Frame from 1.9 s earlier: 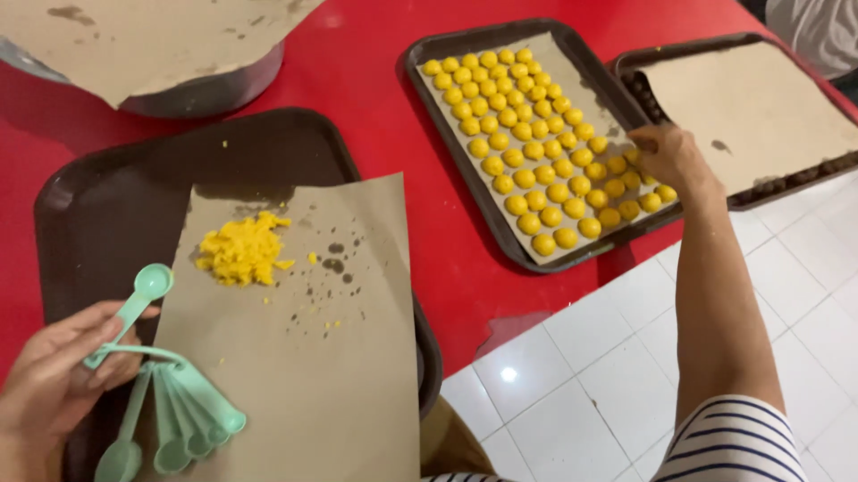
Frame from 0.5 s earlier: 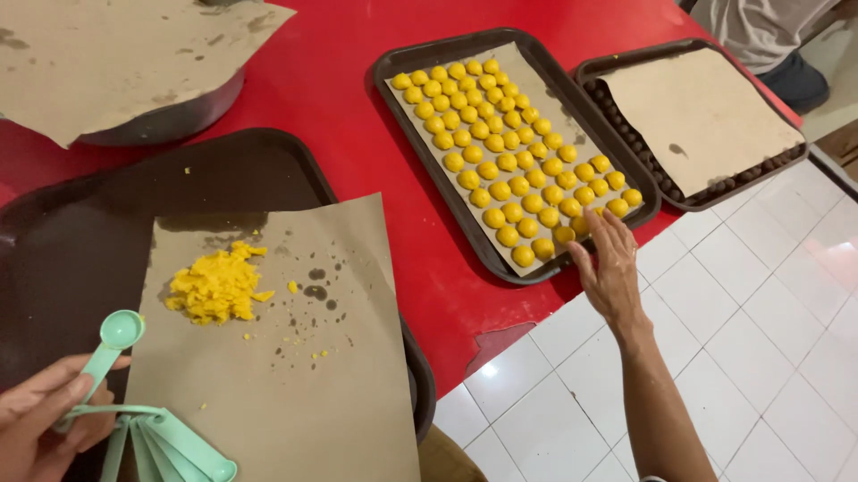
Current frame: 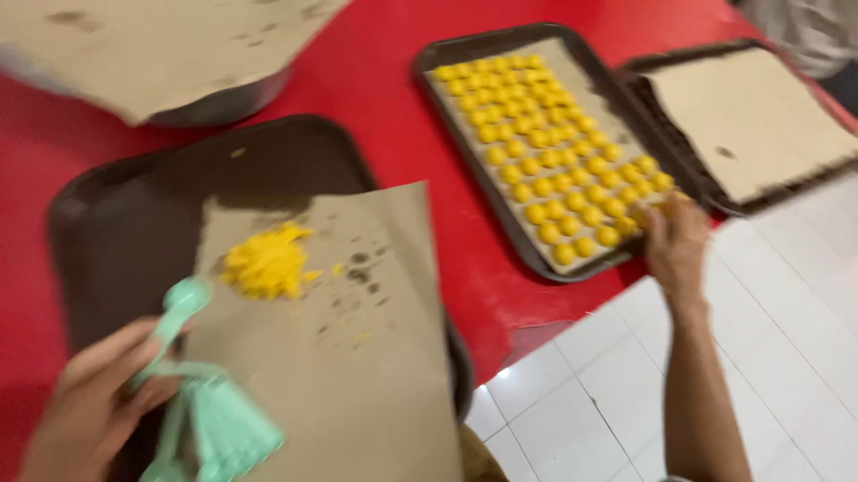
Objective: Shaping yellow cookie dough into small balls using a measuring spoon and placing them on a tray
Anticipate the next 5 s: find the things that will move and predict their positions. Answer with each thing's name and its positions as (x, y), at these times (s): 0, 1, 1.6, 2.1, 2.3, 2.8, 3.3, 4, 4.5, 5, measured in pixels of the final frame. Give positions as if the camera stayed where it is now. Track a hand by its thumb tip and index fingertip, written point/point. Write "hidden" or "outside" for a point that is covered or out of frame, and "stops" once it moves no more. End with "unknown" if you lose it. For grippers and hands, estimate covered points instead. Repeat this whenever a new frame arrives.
mint green measuring spoon set: (194, 391) (213, 385) (226, 382) (230, 387) (229, 390) (226, 395) (215, 400) (224, 400) (212, 404) (215, 399)
yellow dough ball: hidden hidden (280, 233) (227, 283) (228, 285) (238, 280) (225, 285) (233, 285) (239, 285) (239, 281)
left hand: (159, 351)/(182, 335) (214, 313)/(233, 305) (228, 310)/(244, 299) (226, 310)/(245, 306) (227, 312)/(242, 304) (223, 312)/(239, 305) (213, 316)/(232, 313) (231, 320)/(245, 308) (214, 321)/(237, 309) (218, 318)/(238, 300)
right hand: (648, 210)/(659, 211) (280, 277)/(257, 241) (289, 240)/(269, 222) (237, 283)/(214, 271) (248, 280)/(225, 285) (252, 290)/(214, 260) (242, 278)/(221, 281) (220, 301)/(197, 283) (250, 295)/(217, 274) (255, 278)/(246, 262)

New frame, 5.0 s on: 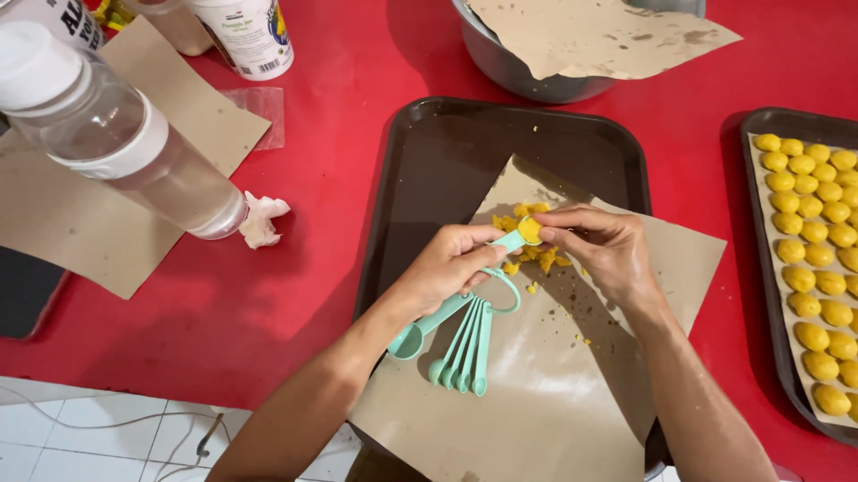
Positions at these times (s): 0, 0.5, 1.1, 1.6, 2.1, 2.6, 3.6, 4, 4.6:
left hand: (504, 250)/(521, 245) (501, 251)/(517, 248) (502, 263)/(516, 262) (509, 251)/(524, 247) (509, 250)/(525, 245) (506, 253)/(521, 250) (507, 251)/(524, 252) (511, 250)/(529, 244) (514, 252)/(532, 249)
right hand: (542, 235)/(541, 219) (542, 224)/(543, 212) (522, 227)/(512, 214) (542, 228)/(531, 201) (564, 212)/(534, 201) (518, 240)/(514, 221) (526, 223)/(514, 207) (548, 218)/(516, 201) (532, 234)/(515, 203)

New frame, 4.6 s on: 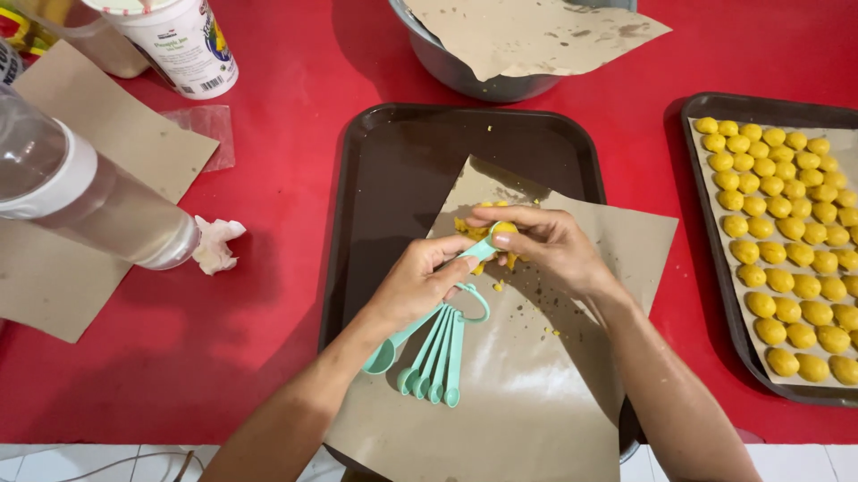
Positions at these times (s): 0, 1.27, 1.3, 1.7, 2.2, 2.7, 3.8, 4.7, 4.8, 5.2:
yellow dough ball: (504, 232) hidden hidden hidden outside outside hidden hidden hidden hidden
left hand: (478, 261)/(495, 256) (475, 275)/(492, 267) (474, 276)/(491, 268) (457, 263)/(471, 260) (458, 259)/(474, 258) (453, 257)/(467, 253) (469, 261)/(484, 257) (472, 269)/(486, 268) (477, 268)/(490, 268) (470, 266)/(483, 263)
right hand: (494, 241)/(474, 211) (498, 247)/(483, 224) (497, 247)/(482, 225) (558, 207)/(549, 191) outside outside (532, 249)/(524, 237) (525, 256)/(510, 229) (515, 254)/(500, 236) (504, 258)/(508, 212)

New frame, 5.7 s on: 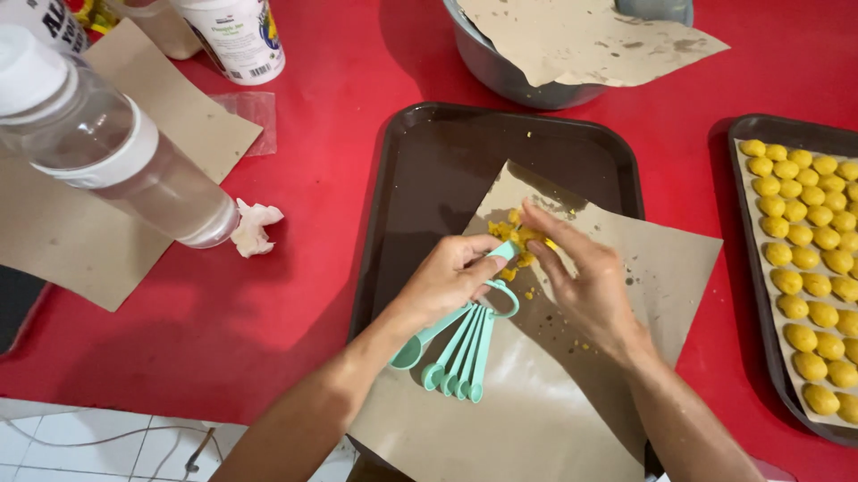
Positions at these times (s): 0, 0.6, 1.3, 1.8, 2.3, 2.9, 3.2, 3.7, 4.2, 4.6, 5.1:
yellow dough ball: (527, 241) (530, 237) (533, 233) (534, 234) (531, 228) (543, 247) stops
left hand: (500, 261)/(513, 262) (502, 266)/(512, 267) (505, 260)/(520, 260) (506, 261)/(520, 259) (505, 252)/(518, 254) (511, 268)/(525, 268) (511, 265)/(524, 262) (508, 263)/(526, 258) (504, 265)/(520, 261) (510, 264)/(527, 264) (511, 266)/(531, 263)
right hand: (533, 246)/(523, 201) (536, 246)/(517, 246) (555, 230)/(556, 216) (570, 222)/(557, 212) (568, 231)/(544, 216) (556, 228)/(527, 228) (569, 218)/(525, 223) (550, 232)/(523, 225) (530, 248)/(517, 224) (555, 234)/(522, 226) (543, 240)/(521, 228)

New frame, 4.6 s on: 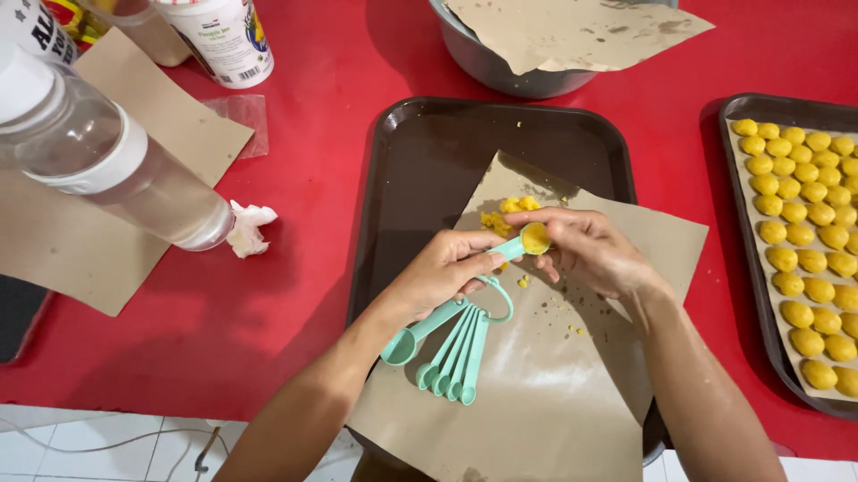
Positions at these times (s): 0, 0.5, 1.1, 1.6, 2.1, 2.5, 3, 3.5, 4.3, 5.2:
mint green measuring spoon set: (453, 313) (455, 312) (453, 310) (455, 307) (466, 307) (458, 300) (462, 285) (458, 284) (460, 293) (455, 300)
yellow dough ball: (535, 238) (532, 238) (532, 236) (614, 210) (708, 180) outside outside outside hidden hidden
left hand: (502, 257)/(519, 256) (504, 259)/(523, 255) (499, 264)/(517, 264) (488, 255)/(499, 256) (487, 256)/(505, 254) (466, 259)/(469, 250) (465, 244)/(480, 240) (461, 246)/(473, 239) (485, 241)/(490, 247) (488, 250)/(504, 249)
right hand: (547, 225)/(513, 219) (535, 232)/(513, 220) (526, 247)/(509, 222) (523, 232)/(506, 222) (708, 188)/(708, 165) outside outside outside (637, 261)/(625, 231) (563, 266)/(549, 247)

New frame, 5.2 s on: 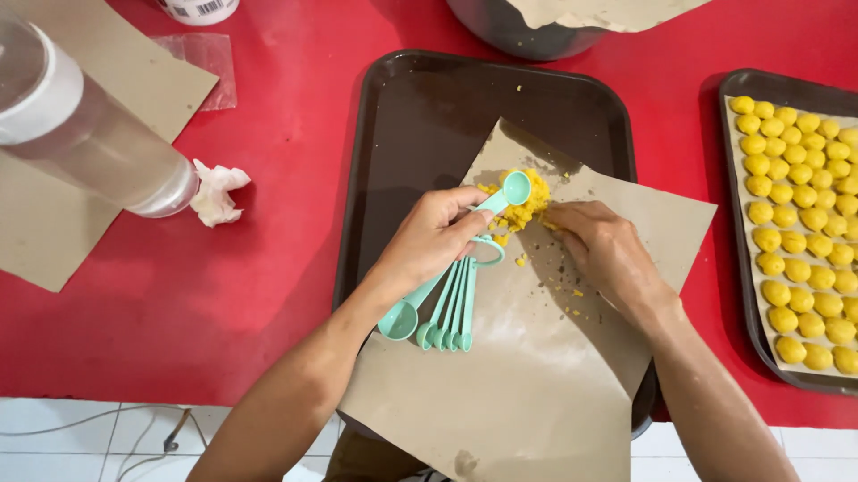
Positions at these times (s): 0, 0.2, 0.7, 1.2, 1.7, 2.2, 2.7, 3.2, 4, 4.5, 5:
yellow dough portion: hidden (560, 229) (557, 234) (553, 239) (550, 244) (557, 244) (541, 203) (525, 191) (520, 192) (530, 194) (531, 198)
right hand: (560, 236)/(546, 216) (555, 243)/(549, 212) (522, 253)/(522, 229) (537, 265)/(520, 254) (561, 253)/(543, 239) (559, 252)/(546, 234) (550, 214)/(543, 192) (532, 210)/(540, 160) (536, 199)/(517, 192) (545, 189)/(540, 155) (534, 208)/(543, 188)

